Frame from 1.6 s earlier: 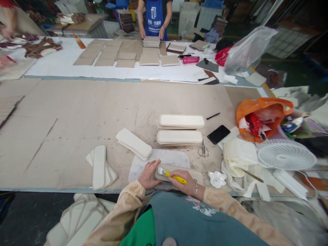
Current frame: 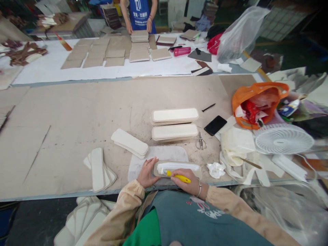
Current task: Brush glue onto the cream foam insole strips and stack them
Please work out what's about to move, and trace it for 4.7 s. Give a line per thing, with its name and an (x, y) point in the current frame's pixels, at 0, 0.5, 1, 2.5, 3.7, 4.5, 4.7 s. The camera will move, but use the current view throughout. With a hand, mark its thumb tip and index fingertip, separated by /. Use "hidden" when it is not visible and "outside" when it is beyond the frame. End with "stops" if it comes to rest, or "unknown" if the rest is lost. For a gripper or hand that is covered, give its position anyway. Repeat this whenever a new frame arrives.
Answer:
yellow-handled glue brush: (175, 176) (179, 176) (207, 181) (214, 187) (174, 173) (179, 175) (177, 173)
left hand: (159, 177)/(157, 158) (159, 177)/(157, 158) (159, 176)/(157, 158) (159, 177)/(154, 157) (152, 178)/(150, 164) (163, 178)/(164, 157) (163, 179)/(163, 158)
right hand: (174, 178)/(171, 178) (178, 180)/(175, 181) (206, 184)/(203, 184) (212, 189)/(210, 188) (172, 175)/(172, 177) (179, 177)/(178, 178) (175, 174)/(173, 175)

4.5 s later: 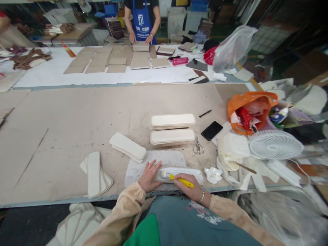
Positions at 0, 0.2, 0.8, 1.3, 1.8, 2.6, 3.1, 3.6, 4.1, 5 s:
yellow-handled glue brush: (177, 179) (174, 177) (195, 181) (207, 183) (179, 176) (214, 184) (218, 182) (222, 180) (226, 178) (229, 182)
left hand: (161, 183)/(162, 161) (160, 184)/(161, 163) (160, 182)/(159, 163) (158, 183)/(158, 163) (159, 183)/(158, 164) (158, 182)/(158, 164) (130, 177)/(129, 171) (101, 174)/(98, 171) (142, 157)/(143, 146) (136, 155)/(140, 149)
right hand: (176, 181)/(175, 183) (173, 179)/(171, 180) (193, 182)/(192, 184) (204, 184)/(202, 184) (178, 177)/(176, 179) (210, 183)/(208, 184) unknown

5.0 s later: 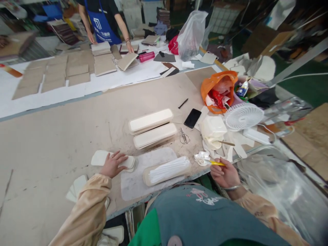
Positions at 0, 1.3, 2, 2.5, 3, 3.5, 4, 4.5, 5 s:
yellow-handled glue brush: (214, 163) (222, 168) (212, 159) (202, 168) (198, 160) (195, 158) (194, 157) stops
cream foam insole strip: (109, 159) (108, 162) (157, 189) (189, 184) (173, 174) (170, 170) stops
left hand: (126, 166)/(128, 158) (124, 164)/(123, 162) (161, 180)/(157, 181) (186, 191)/(181, 187) (154, 181)/(152, 177) (151, 172)/(148, 171) (147, 179)/(143, 177) (151, 180)/(145, 173) (151, 179)/(145, 172)
right hand: (219, 159)/(219, 162) (226, 166)/(228, 168) (210, 167)/(212, 164) (197, 179)/(204, 176) (191, 167)/(197, 164) (189, 163)/(193, 163) (188, 162)/(192, 162) stops

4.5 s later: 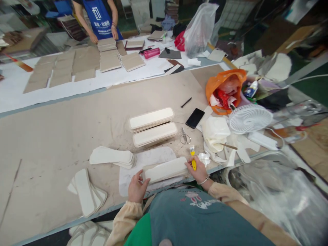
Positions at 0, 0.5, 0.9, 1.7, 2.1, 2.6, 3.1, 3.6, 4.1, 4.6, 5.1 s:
yellow-handled glue brush: (193, 159) (193, 157) (194, 155) (215, 129) (222, 124) (228, 127) (232, 127) (233, 130) (233, 127) (225, 123) (218, 120)
beige insole backing strip: (165, 174) (165, 174) (168, 172) (192, 167) (205, 181) (220, 196) (238, 211) (249, 220) (242, 214) (232, 203) (218, 200)
cream foam insole strip: (166, 170) (167, 170) (168, 170) (186, 157) (192, 161) (198, 166) (202, 174) (206, 178) (206, 172) (199, 169) (192, 169)
left hand: (148, 178)/(143, 171) (149, 177)/(143, 170) (156, 174)/(152, 158) (186, 169)/(176, 148) (183, 181)/(182, 159) (196, 198)/(183, 162) (202, 206)/(183, 167) (207, 213)/(184, 170) (193, 196)/(183, 171) (198, 204)/(177, 168) (190, 200)/(171, 166)
right hand: (187, 163)/(190, 162) (187, 163)/(190, 161) (187, 166)/(193, 161) (202, 139)/(213, 132) (209, 134)/(220, 125) (214, 139)/(226, 127) (219, 143)/(228, 131) (220, 147)/(228, 132) (221, 142)/(229, 127) (212, 139)/(220, 125) (206, 133)/(215, 123)

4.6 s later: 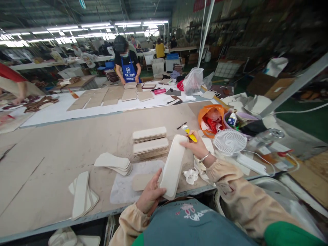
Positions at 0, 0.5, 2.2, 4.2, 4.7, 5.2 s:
yellow-handled glue brush: (190, 134) (186, 132) (171, 129) (154, 152) (151, 174) (143, 180)
beige insole backing strip: (173, 167) (168, 166) (156, 159) (79, 195) stops
cream foam insole strip: (173, 167) (168, 166) (156, 159) (79, 195) stops
left hand: (167, 190)/(160, 170) (161, 186)/(156, 168) (155, 168)/(156, 163) (68, 191)/(65, 193) (134, 195)/(130, 176) (138, 193)/(138, 176)
right hand: (182, 144)/(189, 136) (178, 140)/(185, 134) (163, 139)/(171, 132) (150, 163)/(152, 159) (150, 175)/(150, 178) (141, 183)/(142, 187)

